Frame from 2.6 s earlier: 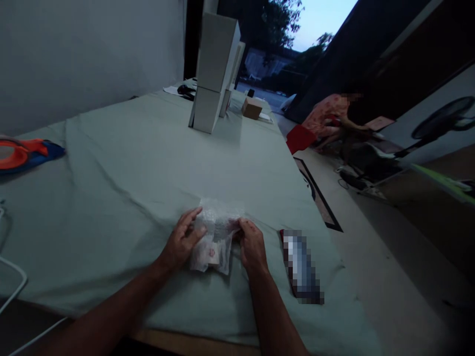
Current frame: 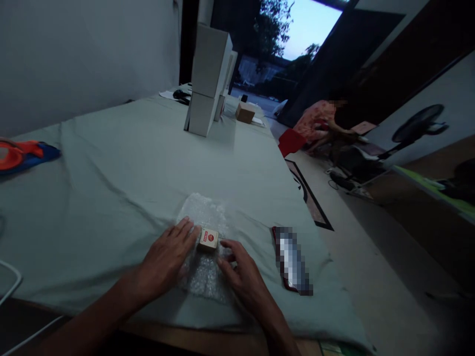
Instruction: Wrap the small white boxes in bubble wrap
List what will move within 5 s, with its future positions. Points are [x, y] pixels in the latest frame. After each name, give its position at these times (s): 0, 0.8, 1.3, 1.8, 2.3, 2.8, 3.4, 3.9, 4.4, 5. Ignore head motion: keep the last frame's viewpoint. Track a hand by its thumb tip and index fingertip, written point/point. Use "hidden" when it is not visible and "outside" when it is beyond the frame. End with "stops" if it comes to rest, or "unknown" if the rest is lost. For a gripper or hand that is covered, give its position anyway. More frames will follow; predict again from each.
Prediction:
small white box with red logo: [209, 239] [254, 239] [255, 239] [255, 239] [262, 237] [210, 238] [207, 240] stops
clear bubble wrap sheet: [206, 247] [207, 243] [207, 237] [205, 234] [205, 240] [205, 240] [205, 240] [206, 239] [206, 227] [202, 225]
left hand: [178, 263]/[199, 232] [207, 279]/[206, 235] [205, 278]/[204, 234] [206, 267]/[213, 250] [208, 279]/[212, 254] [189, 258]/[197, 246] [188, 261]/[199, 235] [184, 274]/[196, 239] [192, 259]/[198, 256] [202, 244]/[202, 245]
right hand: [221, 259]/[218, 245] [256, 244]/[261, 231] [212, 256]/[212, 240] [218, 255]/[217, 239] [257, 241]/[264, 227] [213, 249]/[213, 229] [210, 251]/[209, 230] [213, 281]/[216, 245] [222, 253]/[217, 257] [215, 245]/[212, 247]

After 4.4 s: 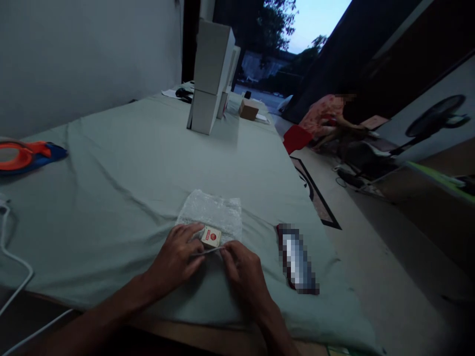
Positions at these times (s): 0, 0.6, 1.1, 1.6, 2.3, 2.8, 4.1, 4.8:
small white box with red logo: [211, 237] [210, 239] [211, 246] [214, 249] hidden hidden hidden hidden
clear bubble wrap sheet: [210, 225] [206, 223] [208, 228] [213, 228] [207, 225] [204, 225] [214, 229] [223, 238]
left hand: [195, 257]/[202, 254] [206, 242]/[206, 243] [208, 242]/[205, 247] [208, 241]/[208, 242] [192, 231]/[190, 216] [185, 232]/[178, 221] [201, 234]/[202, 234] [206, 253]/[216, 253]
right hand: [225, 251]/[221, 255] [219, 243]/[216, 245] [220, 244]/[217, 249] [226, 245]/[220, 241] [205, 255]/[201, 240] [207, 251]/[202, 244] [209, 264]/[205, 252] [234, 254]/[243, 237]

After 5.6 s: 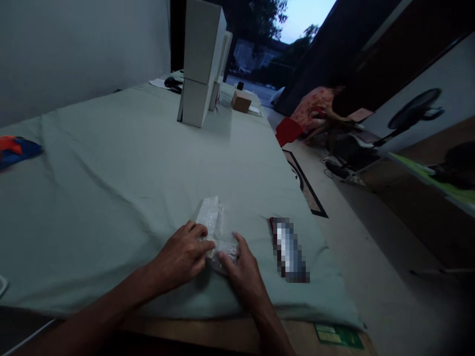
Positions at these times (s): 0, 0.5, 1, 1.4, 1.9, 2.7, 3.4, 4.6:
clear bubble wrap sheet: [215, 234] [212, 229] [210, 227] [209, 226] [209, 227] [209, 227] [214, 231] [205, 232]
left hand: [202, 252]/[215, 250] [204, 251]/[219, 248] [202, 252]/[215, 235] [205, 245]/[208, 241] [204, 248]/[214, 233] [206, 250]/[215, 246] [203, 246]/[209, 238] [206, 240]/[200, 215]
right hand: [224, 250]/[232, 232] [219, 237]/[227, 224] [214, 250]/[218, 228] [215, 257]/[213, 222] [220, 239]/[219, 215] [223, 223]/[228, 213] [212, 232]/[210, 232] [206, 246]/[206, 233]

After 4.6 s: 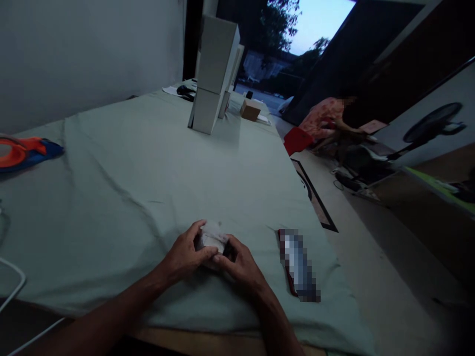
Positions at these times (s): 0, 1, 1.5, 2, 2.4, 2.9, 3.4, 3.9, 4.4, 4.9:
left hand: [213, 248]/[207, 222] [209, 243]/[209, 219] [211, 240]/[210, 219] [207, 242]/[210, 221] [207, 241]/[211, 224] [207, 242]/[210, 223] [205, 242]/[207, 221] [205, 244]/[204, 218] [205, 247]/[209, 214] [210, 251]/[214, 231]
right hand: [213, 255]/[213, 241] [216, 244]/[213, 239] [217, 238]/[212, 241] [214, 255]/[209, 242] [213, 254]/[207, 244] [221, 253]/[220, 235] [223, 228]/[217, 230] [219, 231]/[216, 222] [229, 211]/[226, 207] [242, 202]/[240, 200]

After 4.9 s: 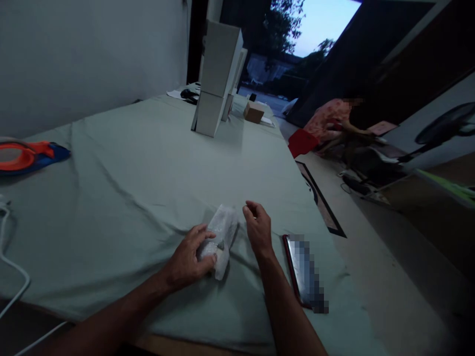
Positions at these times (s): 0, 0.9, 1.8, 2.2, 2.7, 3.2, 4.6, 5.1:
clear bubble wrap sheet: [220, 241] [224, 249] [221, 249] [216, 241] [219, 239] [218, 233] [207, 247] [214, 255]
left hand: [212, 255]/[216, 235] [206, 243]/[209, 243] [198, 232]/[197, 235] [191, 224]/[190, 224] [202, 234]/[209, 230] [193, 224]/[194, 210] [197, 284]/[198, 271] [199, 291]/[201, 266]
right hand: [245, 206]/[243, 203] [238, 230]/[237, 226] [238, 216]/[236, 226] [245, 218]/[248, 230] [242, 219]/[237, 221] [249, 219]/[246, 223] [223, 261]/[221, 237] [220, 260]/[217, 243]

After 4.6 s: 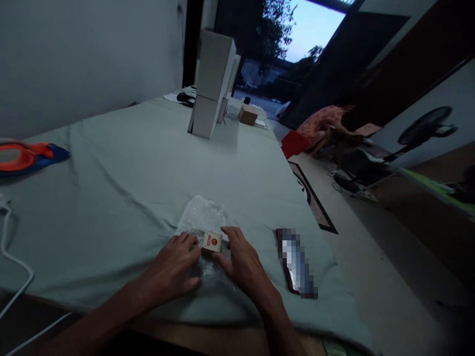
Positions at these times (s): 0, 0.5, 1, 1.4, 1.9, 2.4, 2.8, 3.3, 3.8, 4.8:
small white box with red logo: [212, 243] [212, 244] [261, 239] [261, 240] [261, 240] [261, 240] [260, 236] [216, 242] [209, 244] [211, 244]
clear bubble wrap sheet: [205, 240] [211, 248] [211, 248] [207, 239] [210, 237] [209, 247] [209, 247] [209, 247] [209, 247] [211, 230]
left hand: [196, 276]/[196, 264] [197, 282]/[200, 259] [198, 280]/[197, 261] [194, 279]/[197, 256] [194, 253]/[197, 251] [210, 293]/[208, 247] [211, 294]/[208, 246] [202, 286]/[205, 243] [194, 280]/[199, 239] [194, 242]/[194, 245]
right hand: [220, 253]/[217, 231] [217, 253]/[214, 237] [262, 242]/[270, 229] [221, 254]/[216, 247] [228, 246]/[228, 258] [248, 254]/[251, 240] [254, 242]/[261, 225] [218, 251]/[220, 231] [213, 255]/[210, 233] [226, 253]/[223, 230]

